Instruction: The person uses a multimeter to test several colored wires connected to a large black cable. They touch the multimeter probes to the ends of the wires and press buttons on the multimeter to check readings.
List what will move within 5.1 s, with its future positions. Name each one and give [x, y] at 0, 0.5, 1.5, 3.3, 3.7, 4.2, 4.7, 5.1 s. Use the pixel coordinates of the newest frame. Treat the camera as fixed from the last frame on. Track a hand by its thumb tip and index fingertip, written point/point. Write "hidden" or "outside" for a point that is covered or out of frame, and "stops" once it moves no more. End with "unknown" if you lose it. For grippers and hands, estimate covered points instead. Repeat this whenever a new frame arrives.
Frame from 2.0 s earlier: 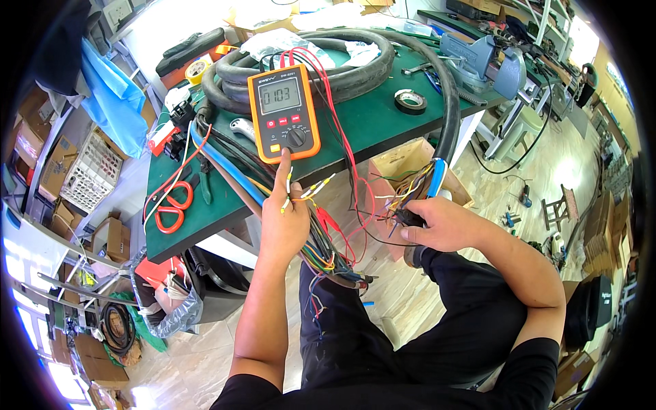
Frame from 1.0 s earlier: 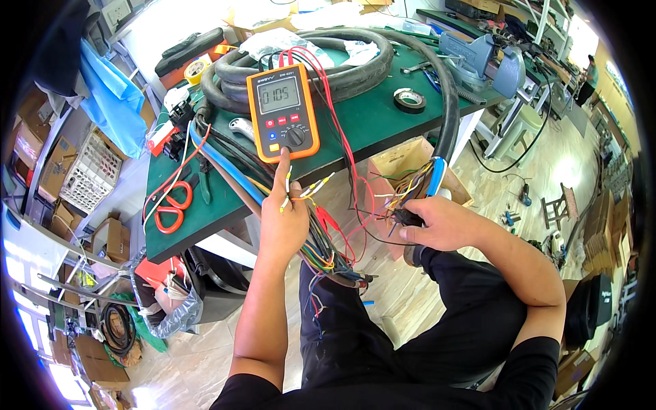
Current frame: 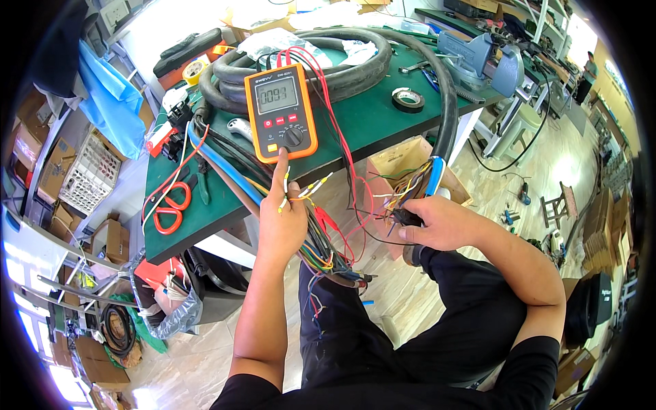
black test probe clip: [407, 217] [407, 217] [412, 207] stops
right hand: [401, 234]/[411, 223] [402, 234]/[412, 224] [401, 212]/[406, 216] stops

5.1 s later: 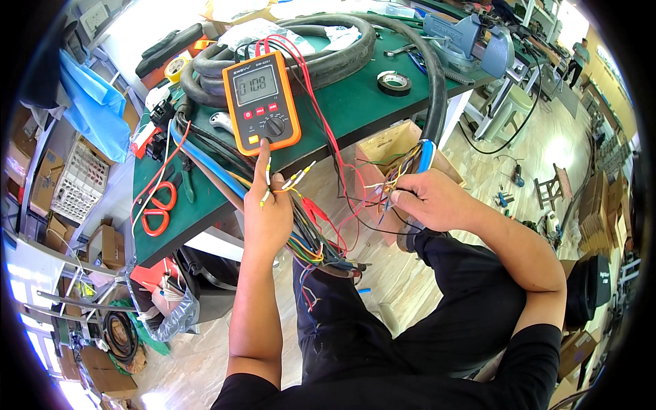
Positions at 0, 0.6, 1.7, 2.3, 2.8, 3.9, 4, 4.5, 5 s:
bundle of colored wires with yellow-tipped terminals: [280, 190] [275, 189] [322, 173] [290, 194] [281, 253] [279, 251] [280, 250] [286, 222] [286, 222]
red test probe clip: [315, 210] [315, 210] [376, 198] [377, 203] [378, 222] [378, 217] [378, 216] [382, 208] [381, 206]
black test probe clip: [406, 192] [404, 189] [398, 200] [403, 205] [404, 218] [403, 216] [404, 215] [406, 208] [404, 207]
left hand: [276, 179]/[263, 144] [277, 178]/[263, 143] [346, 136]/[361, 112] [310, 161]/[321, 145] [279, 215]/[294, 203] [288, 220]/[303, 215] [300, 222]/[306, 216] [315, 201]/[315, 201] [314, 201]/[317, 200]
right hand: [394, 197]/[397, 200] [395, 195]/[402, 201] [393, 220]/[373, 211] [397, 227]/[379, 218] [397, 243]/[392, 227] [395, 237]/[389, 225] [394, 236]/[388, 224] [395, 227]/[390, 222] [393, 224]/[392, 223]

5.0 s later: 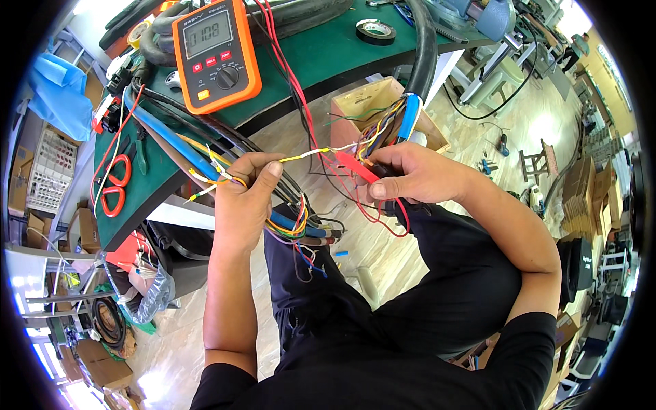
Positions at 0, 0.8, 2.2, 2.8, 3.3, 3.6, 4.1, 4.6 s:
bundle of colored wires with yellow-tipped terminals: [244, 189] [243, 188] [263, 277] [251, 274] [233, 282] [226, 265] [240, 263] [256, 216]
red test probe clip: [357, 167] [355, 165] [355, 154] [357, 154] [356, 151] [355, 148] [365, 147] [341, 155]
black test probe clip: [384, 169] [383, 168] [382, 163] [384, 162] [382, 160] [382, 157] [385, 158] [357, 168]
left hand: [276, 162]/[280, 161] [276, 160]/[280, 160] [245, 266]/[236, 245] [247, 274]/[239, 254] [203, 270]/[229, 247] [188, 256]/[215, 230] [212, 251]/[237, 228] [222, 196]/[266, 181]
right hand: [371, 190]/[369, 187] [369, 188]/[367, 188] [368, 183]/[366, 179] [367, 183]/[363, 176] [367, 176]/[366, 180] [367, 171]/[362, 171] [368, 181]/[360, 175] [337, 191]/[336, 189]

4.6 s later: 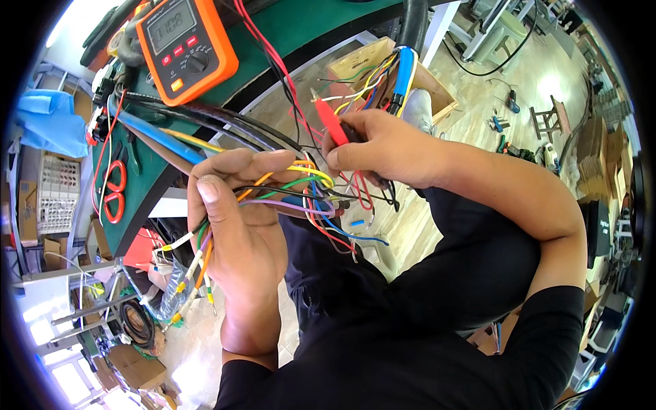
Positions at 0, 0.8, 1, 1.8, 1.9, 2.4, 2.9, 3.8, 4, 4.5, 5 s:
bundle of colored wires with yellow-tipped terminals: [236, 200] [283, 227] [286, 230] [317, 275] [314, 276] [261, 272] [256, 262] [203, 217] [211, 200] [205, 180] [193, 190]
red test probe clip: [331, 121] [323, 148] [327, 146] [325, 144] [325, 144] [323, 138] [341, 138] [345, 158] [351, 153] [349, 156] [396, 140]
black test probe clip: [351, 132] [340, 155] [344, 152] [341, 148] [341, 148] [339, 143] [359, 143] [360, 155] [368, 153] [364, 157] [415, 142]
left hand: [194, 185]/[244, 161] [282, 221]/[306, 183] [288, 225]/[320, 190] [333, 275]/[341, 260] [329, 273]/[331, 266] [248, 290]/[261, 261] [236, 271]/[255, 247] [160, 210]/[191, 182] [175, 183]/[206, 164] [171, 153]/[203, 132] [155, 159]/[186, 137]
right hand: [331, 160]/[332, 158] [321, 189]/[319, 177] [327, 187]/[324, 174] [336, 177]/[337, 173] [335, 176]/[338, 172] [331, 168]/[334, 161] [337, 171]/[338, 161] [361, 177]/[355, 167] [358, 183]/[347, 176] [355, 186]/[355, 177] [400, 172]/[394, 161]

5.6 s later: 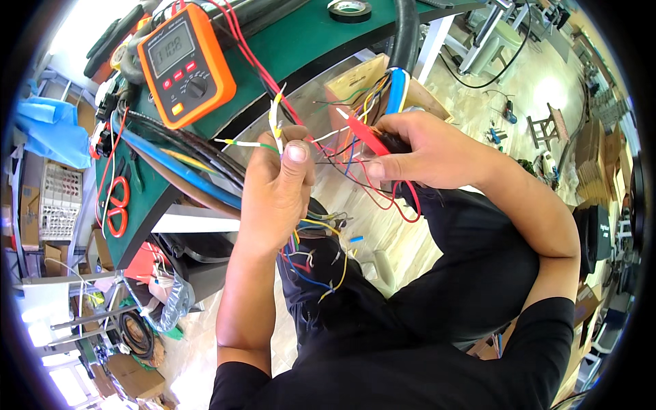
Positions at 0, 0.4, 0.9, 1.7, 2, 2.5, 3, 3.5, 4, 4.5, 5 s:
bundle of colored wires with yellow-tipped terminals: [281, 159] [300, 145] [332, 149] [307, 150] [292, 148] [304, 154] [303, 168] [295, 173] [296, 171] [303, 174] [287, 176]
red test probe clip: [367, 136] [369, 140] [379, 138] [377, 121] [374, 116] [373, 118] [374, 128] [383, 125] [379, 133] [379, 134] [377, 138]
black test probe clip: [394, 142] [397, 147] [409, 144] [405, 133] [402, 129] [401, 130] [404, 137] [418, 135] [413, 142] stops
left hand: [284, 129]/[307, 135] [310, 119]/[334, 129] [342, 132]/[352, 130] [305, 127]/[325, 140] [300, 126]/[318, 138] [323, 143]/[317, 146] [321, 152]/[305, 162] [320, 158]/[307, 160] [314, 158]/[307, 148] [316, 162]/[310, 152] [306, 150]/[309, 156]
right hand: [368, 171]/[376, 160] [375, 171]/[378, 163] [385, 174]/[396, 156] [382, 149]/[381, 155] [381, 142]/[378, 153] [379, 146]/[371, 150] [380, 156]/[382, 157] [391, 155]/[408, 157] [391, 166]/[414, 157] [389, 161]/[407, 159] [388, 174]/[402, 157]

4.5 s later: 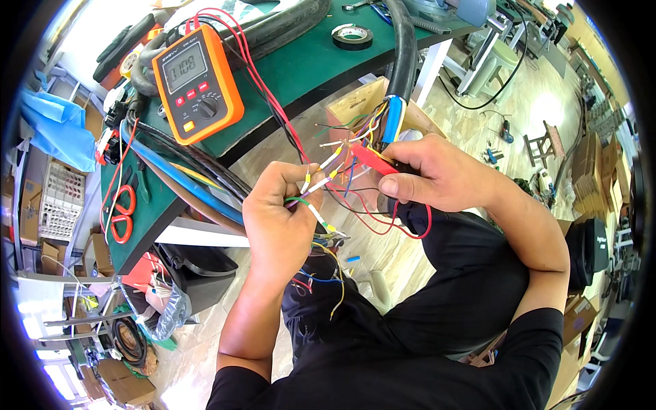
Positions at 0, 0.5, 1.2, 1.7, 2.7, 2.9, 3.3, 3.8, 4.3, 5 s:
bundle of colored wires with yellow-tipped terminals: [303, 195] [289, 196] [256, 203] [298, 171] [329, 149] [317, 138] [309, 137] [281, 135] [301, 112] [335, 127]
red test probe clip: [373, 160] [372, 163] [376, 196] [385, 206] [360, 227] stops
black test probe clip: [403, 168] [403, 167] [403, 191] [405, 200] [400, 188] [405, 185] [416, 177] [433, 141] [449, 130] [400, 119]
black cable end with stripped colored wires: [373, 123] [373, 123] [373, 123] [373, 123] [368, 135] [368, 138] [382, 153] [386, 135] [385, 127] [391, 128]
left hand: [316, 184]/[311, 175] [307, 173]/[310, 178] [264, 173]/[292, 176] [313, 157]/[320, 159] [351, 140]/[350, 145] [338, 128]/[331, 131] [334, 132]/[319, 134] [302, 123]/[298, 128] [320, 89]/[317, 99] [358, 109]/[362, 117]
right hand: [382, 185]/[400, 182] [381, 196]/[395, 180] [389, 220]/[391, 201] [399, 226]/[401, 209] [397, 209]/[394, 198] [404, 200]/[406, 187] [418, 187]/[415, 171] [434, 155]/[430, 142] [443, 147]/[464, 132] [383, 132]/[406, 121]

